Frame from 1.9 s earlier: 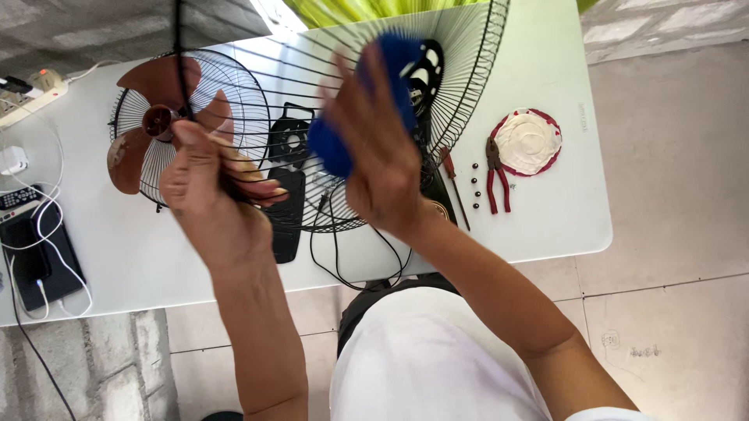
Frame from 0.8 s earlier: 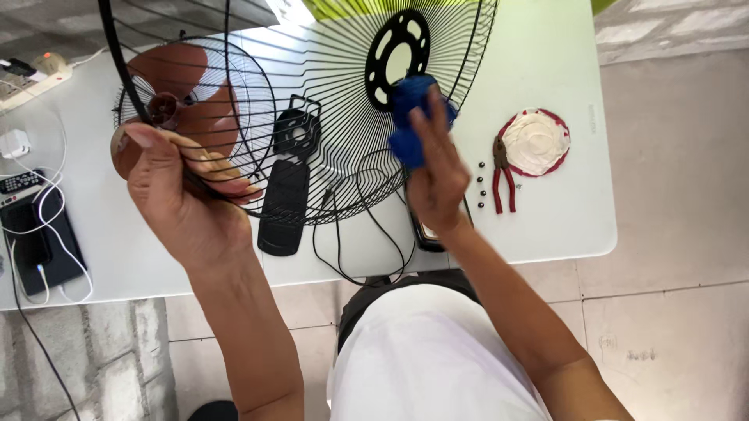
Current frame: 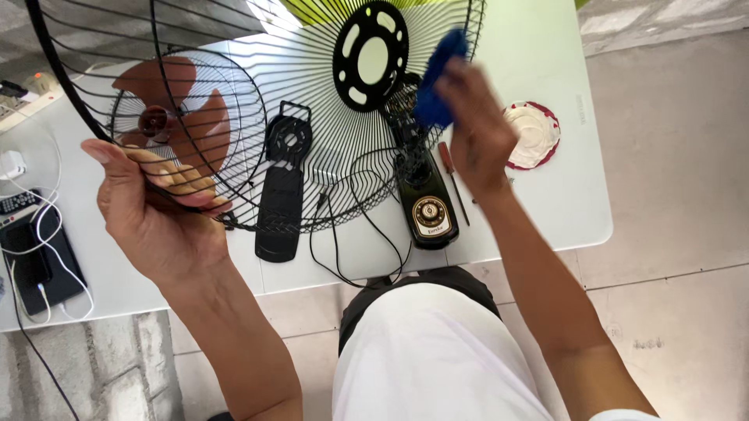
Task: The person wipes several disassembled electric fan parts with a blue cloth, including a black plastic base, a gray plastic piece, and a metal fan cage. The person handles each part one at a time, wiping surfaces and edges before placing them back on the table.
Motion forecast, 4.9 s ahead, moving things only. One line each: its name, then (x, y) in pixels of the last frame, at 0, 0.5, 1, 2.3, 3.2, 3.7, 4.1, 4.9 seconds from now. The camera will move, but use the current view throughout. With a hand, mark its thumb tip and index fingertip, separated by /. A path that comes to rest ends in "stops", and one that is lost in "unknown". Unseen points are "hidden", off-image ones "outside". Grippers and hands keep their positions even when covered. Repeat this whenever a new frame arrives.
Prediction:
black wire fan cage with slotted hub: (322, 64) (310, 51) (336, 75) (341, 61) (323, 51) (321, 55) (347, 54) (359, 63)
blue cloth: (439, 76) (440, 39) hidden (455, 68) (472, 96) (451, 155) (422, 88) (397, 126)
left hand: (93, 158)/(153, 174) (78, 177)/(130, 186) (87, 176)/(123, 173) (124, 158)/(179, 154) (119, 150)/(180, 171) (102, 126)/(167, 160) (129, 117)/(190, 135) (139, 98)/(196, 124)
right hand: (456, 102)/(436, 83) (452, 77)/(434, 50) unknown

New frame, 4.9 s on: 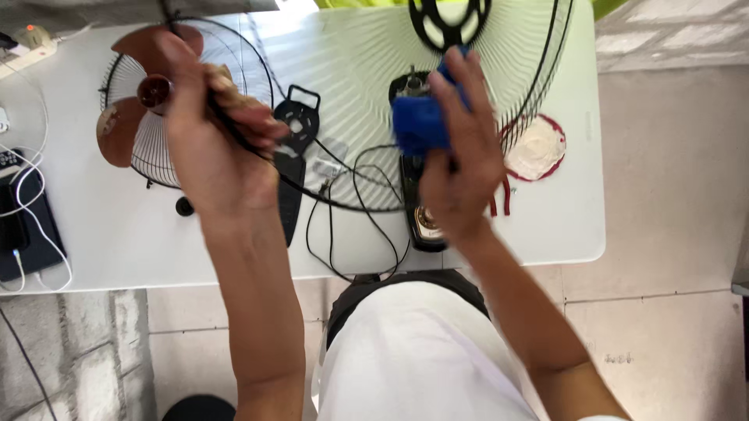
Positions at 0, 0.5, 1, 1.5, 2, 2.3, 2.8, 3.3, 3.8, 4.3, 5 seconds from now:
black wire fan cage with slotted hub: (392, 47) (390, 52) (419, 82) (381, 122) (354, 154) (341, 235) (287, 151) (279, 136) (238, 116) (239, 95) (257, 91)
blue cloth: (424, 117) (418, 92) (387, 138) (516, 86) (503, 103) (478, 137) (427, 132) (412, 128) (383, 161) (371, 107) (376, 113)
left hand: (159, 56)/(215, 92) (187, 76)/(241, 97) (245, 112)/(289, 143) (204, 154)/(244, 187) (121, 197)/(170, 221) (160, 350)/(171, 316) (131, 194)/(124, 169) (201, 208)/(155, 175) (198, 210)/(143, 196) (203, 188)/(156, 180) (211, 180)/(167, 170)
right hand: (436, 138)/(417, 99) (418, 112)/(389, 90) (379, 144)/(367, 109) (525, 66)/(545, 21) (524, 84)/(498, 76) (481, 104)/(446, 126) (429, 121)/(420, 106) (413, 110)/(412, 118) (386, 148)/(381, 146) (370, 103)/(375, 99) (373, 101)/(375, 102)

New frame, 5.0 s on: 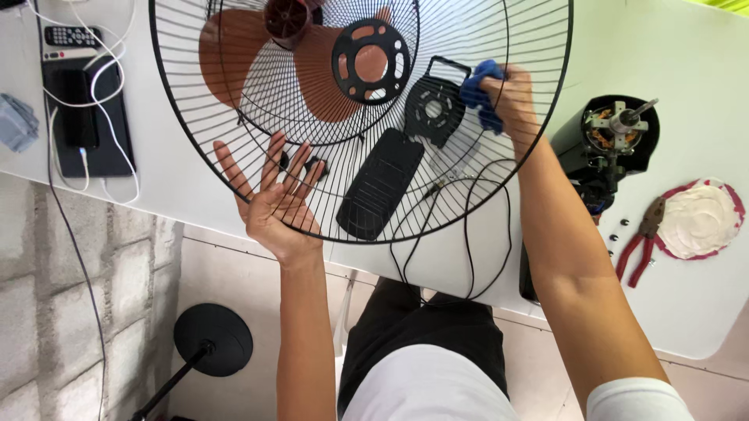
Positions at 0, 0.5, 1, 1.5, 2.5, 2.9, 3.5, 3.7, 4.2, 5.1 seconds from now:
black wire fan cage with slotted hub: (365, 64) (378, 63) (368, 71) (430, 47) (505, 28) (509, 35) (528, 30) (533, 33) (518, 41) (514, 62)
blue cloth: (482, 94) (479, 80) (517, 59) outside (511, 94) (517, 92) (527, 91) (531, 92) (524, 88) (513, 115)
black plastic motor cover with handle: (434, 108) (440, 104) (473, 79) (688, 15) (516, 27) (524, 28) (529, 31) (527, 37) stops
left hand: (277, 188)/(219, 144) (278, 193)/(220, 148) (273, 195)/(222, 153) (322, 154)/(274, 102) (404, 93)/(368, 56) (396, 79)/(375, 52) (417, 80)/(371, 43) (420, 91)/(401, 39) (414, 102)/(420, 79) (431, 124)/(420, 105)
right hand: (485, 78)/(487, 78) (468, 70)/(476, 60) (529, 47)/(533, 39) outside (533, 71)/(529, 78) (544, 67)/(539, 77) (554, 66)/(545, 74) (556, 66)/(550, 75) (544, 66)/(540, 68) (542, 98)/(524, 98)

